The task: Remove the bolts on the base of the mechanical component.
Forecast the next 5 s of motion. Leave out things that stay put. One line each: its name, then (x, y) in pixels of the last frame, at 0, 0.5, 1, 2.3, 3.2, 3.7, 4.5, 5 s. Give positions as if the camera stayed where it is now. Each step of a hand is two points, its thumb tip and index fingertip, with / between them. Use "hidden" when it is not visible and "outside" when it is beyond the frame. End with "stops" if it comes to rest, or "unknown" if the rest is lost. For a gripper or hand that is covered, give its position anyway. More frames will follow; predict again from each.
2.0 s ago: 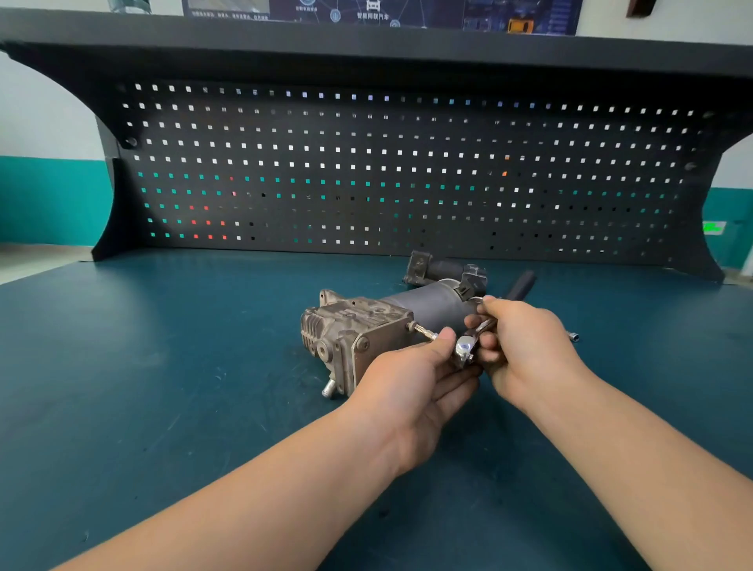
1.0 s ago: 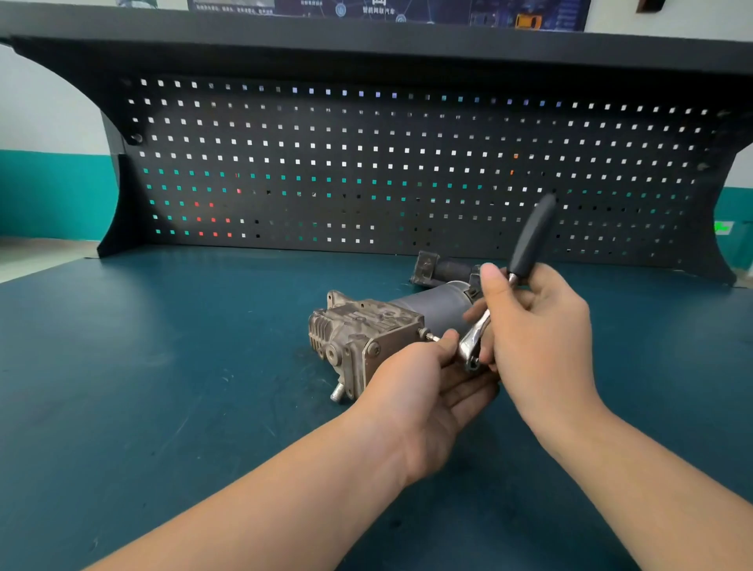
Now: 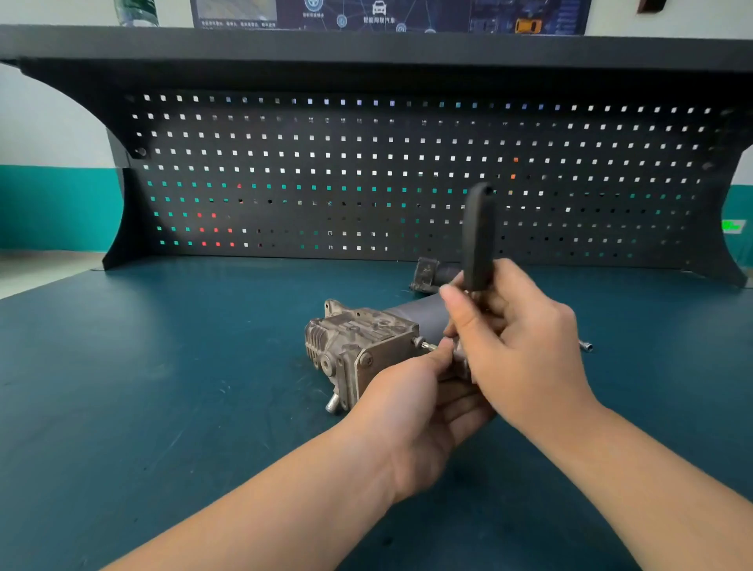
ratchet wrench with black handle: (474, 294) (492, 336) (453, 306) (486, 348) (499, 283) (524, 341) (590, 352) (583, 345)
short metal bolt: (418, 343) (415, 341) (415, 342) (412, 341) (433, 349) (447, 354) hidden hidden
left hand: (462, 342)/(492, 350) (456, 342)/(484, 352) (455, 336)/(483, 339) (450, 343)/(475, 353) (446, 341)/(465, 354) (453, 349)/(485, 365) (479, 326)/(495, 377) (383, 401)/(393, 294)
right hand: (446, 285)/(452, 291) (483, 317)/(484, 327) (419, 303)/(437, 306) (480, 325)/(479, 336) (472, 263)/(472, 293) (472, 318)/(471, 353) (547, 344)/(557, 351) (555, 342)/(558, 345)

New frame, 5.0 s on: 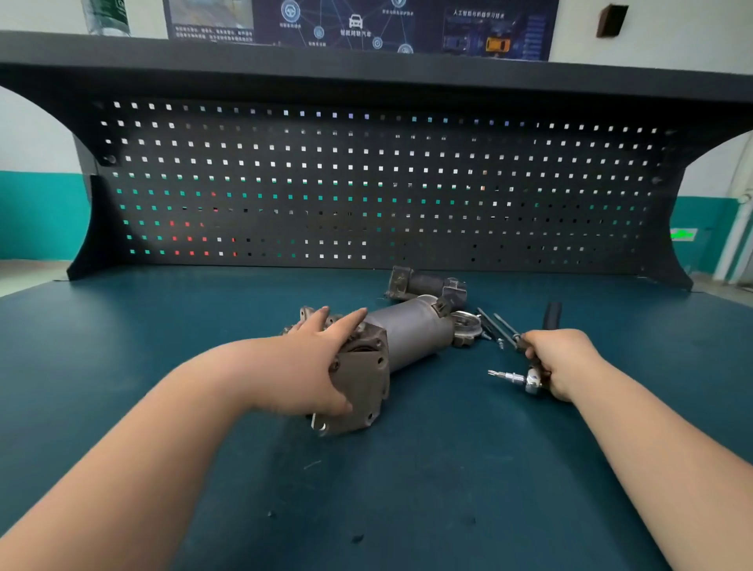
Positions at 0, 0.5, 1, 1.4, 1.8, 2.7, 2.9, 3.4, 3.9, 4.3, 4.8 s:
ratchet wrench with black handle: (545, 347) (484, 317) (474, 325) (485, 329) (485, 329) (466, 328) (461, 319) (449, 307) (450, 300) (438, 307) (463, 314)
short metal bolt: (333, 364) (333, 364) (333, 364) (333, 364) (333, 364) (385, 362) stops
left hand: (356, 406)/(365, 302) (387, 358)/(370, 313) (421, 400)/(392, 314) (439, 382)/(417, 318) (438, 364)/(459, 394) (408, 357)/(447, 372) (413, 351)/(441, 358) (421, 352)/(444, 355) (416, 346)/(440, 351) (431, 350)/(455, 345) (420, 352)/(443, 362)
right hand: (519, 346)/(522, 348) (459, 284)/(458, 307) (447, 277)/(448, 318) (453, 294)/(459, 322) (459, 302)/(458, 323) (450, 304)/(442, 322) (445, 291)/(437, 312) (423, 281)/(430, 292) (425, 270)/(431, 282) (406, 291)/(418, 298) (445, 292)/(448, 294)

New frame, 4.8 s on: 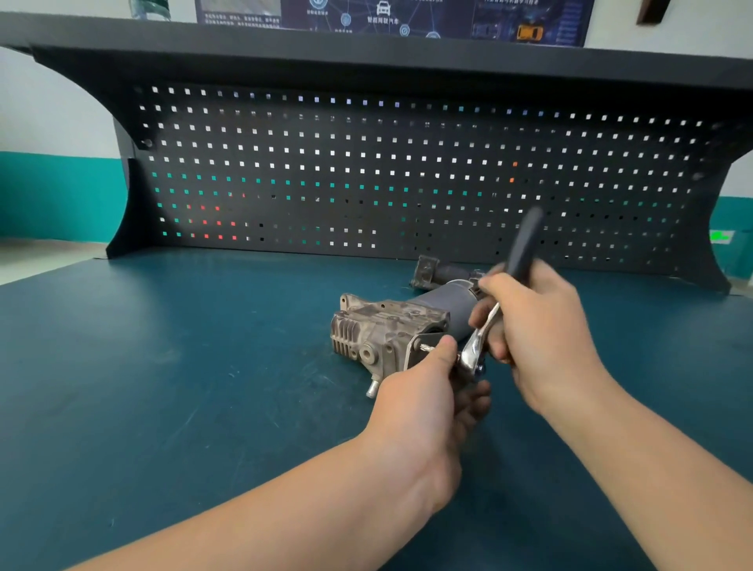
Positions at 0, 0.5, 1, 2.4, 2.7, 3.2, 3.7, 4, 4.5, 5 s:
ratchet wrench with black handle: (500, 300) (500, 317) (473, 305) (493, 335) (475, 303) (489, 350) (466, 306) (494, 340) (455, 313) (496, 321)
left hand: (455, 336)/(477, 348) (447, 333)/(468, 353) (468, 335)/(493, 349) (449, 337)/(470, 351) (460, 332)/(481, 347) (447, 335)/(473, 355) (461, 338)/(488, 346) (451, 335)/(474, 353) (461, 342)/(491, 348) (448, 335)/(476, 353)
right hand: (482, 278)/(486, 280) (487, 303)/(485, 306) (447, 289)/(438, 285) (482, 317)/(484, 320) (443, 287)/(439, 281) (476, 339)/(482, 337) (435, 292)/(433, 286) (482, 329)/(487, 333) (422, 307)/(420, 296) (480, 304)/(483, 305)

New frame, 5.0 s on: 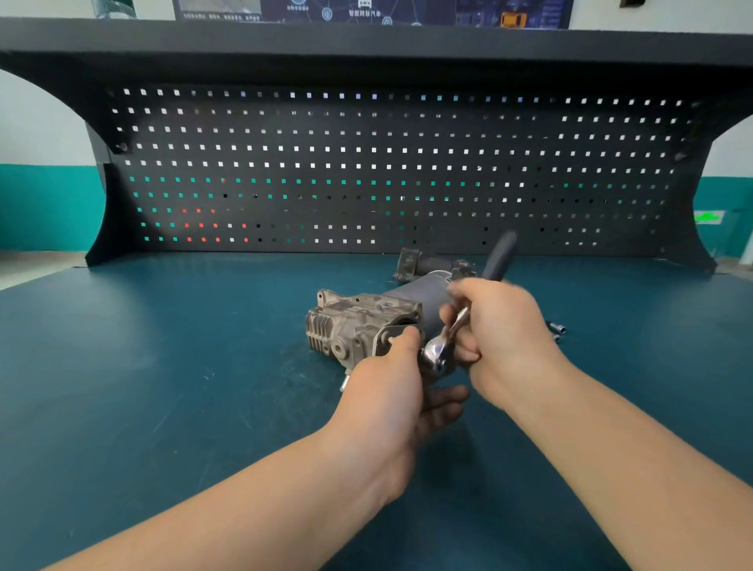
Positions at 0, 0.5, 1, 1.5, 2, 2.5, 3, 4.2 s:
ratchet wrench with black handle: (467, 310) (463, 282) (465, 294) (469, 306) (441, 287) (464, 329) (420, 304) (433, 292)
left hand: (418, 326)/(449, 343) (420, 328)/(451, 345) (418, 327)/(452, 345) (424, 328)/(455, 348) (432, 325)/(463, 345) (420, 333)/(457, 351) (431, 332)/(466, 339) (429, 329)/(466, 341)
right hand: (451, 293)/(453, 294) (437, 269)/(436, 260) (444, 280)/(445, 273) (452, 284)/(453, 281) (406, 278)/(403, 272) (443, 321)/(450, 325) (389, 298)/(383, 286) (401, 283)/(396, 277)

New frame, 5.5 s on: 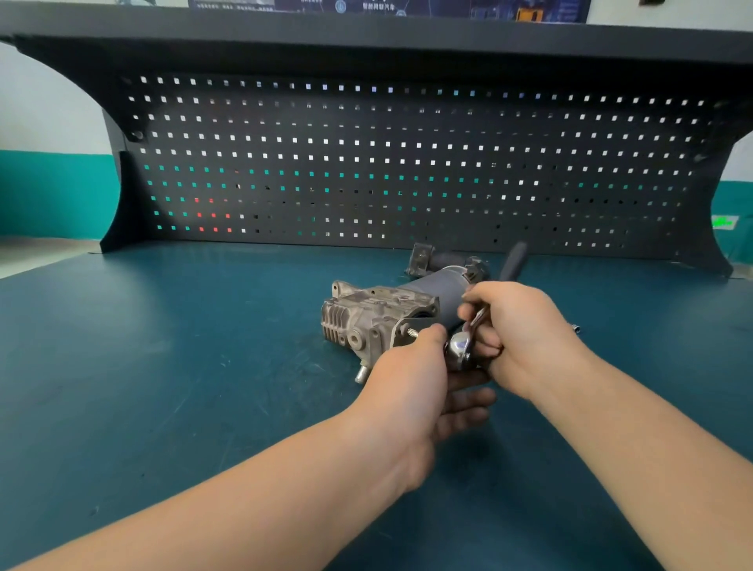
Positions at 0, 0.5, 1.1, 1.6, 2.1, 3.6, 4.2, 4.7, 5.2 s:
ratchet wrench with black handle: (482, 314) (446, 294) (484, 320) (468, 270) (482, 308) (459, 281) (482, 306) (455, 284) (481, 319)
left hand: (440, 328)/(481, 346) (451, 325)/(488, 337) (441, 328)/(484, 352) (436, 322)/(474, 324) (431, 318)/(476, 344) (452, 315)/(490, 331) (436, 320)/(482, 347) (449, 318)/(491, 327) (434, 318)/(484, 348)
right hand: (465, 300)/(467, 304) (412, 287)/(407, 279) (465, 309)/(472, 314) (430, 263)/(435, 256) (470, 286)/(469, 298) (427, 271)/(421, 258) (466, 289)/(466, 287) (423, 276)/(419, 270) (463, 308)/(468, 313)

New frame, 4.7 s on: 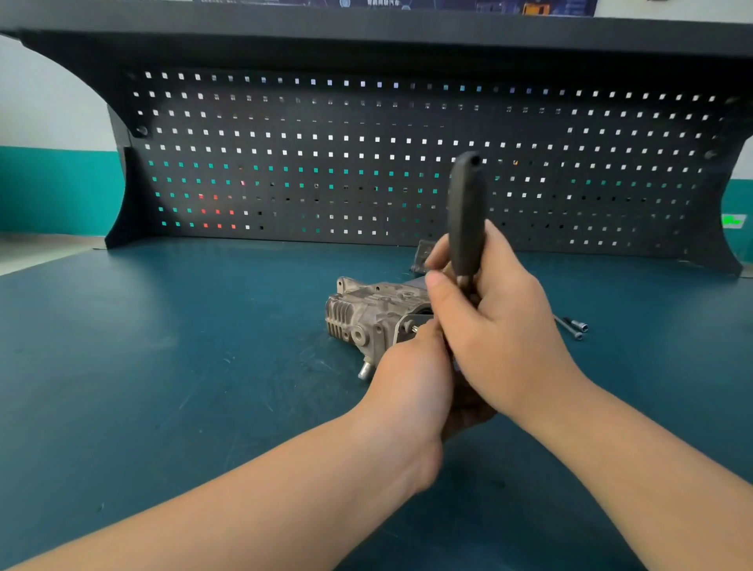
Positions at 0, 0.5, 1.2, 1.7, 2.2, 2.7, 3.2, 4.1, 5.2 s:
ratchet wrench with black handle: (465, 280) (489, 317) (492, 278) (492, 292) (481, 269) (491, 286) (483, 267) (487, 269) (490, 278)
left hand: (458, 315)/(500, 325) (441, 316)/(492, 346) (446, 313)/(490, 345) (443, 313)/(491, 346) (451, 313)/(489, 339) (442, 312)/(489, 347) (444, 312)/(489, 342) (452, 316)/(490, 350) (449, 316)/(491, 345)
right hand: (432, 272)/(428, 266) (471, 305)/(477, 311) (471, 277)/(469, 263) (473, 274)/(475, 270) (452, 263)/(450, 256) (471, 266)/(473, 263) (453, 259)/(453, 255) (462, 261)/(459, 255) (476, 252)/(475, 257)

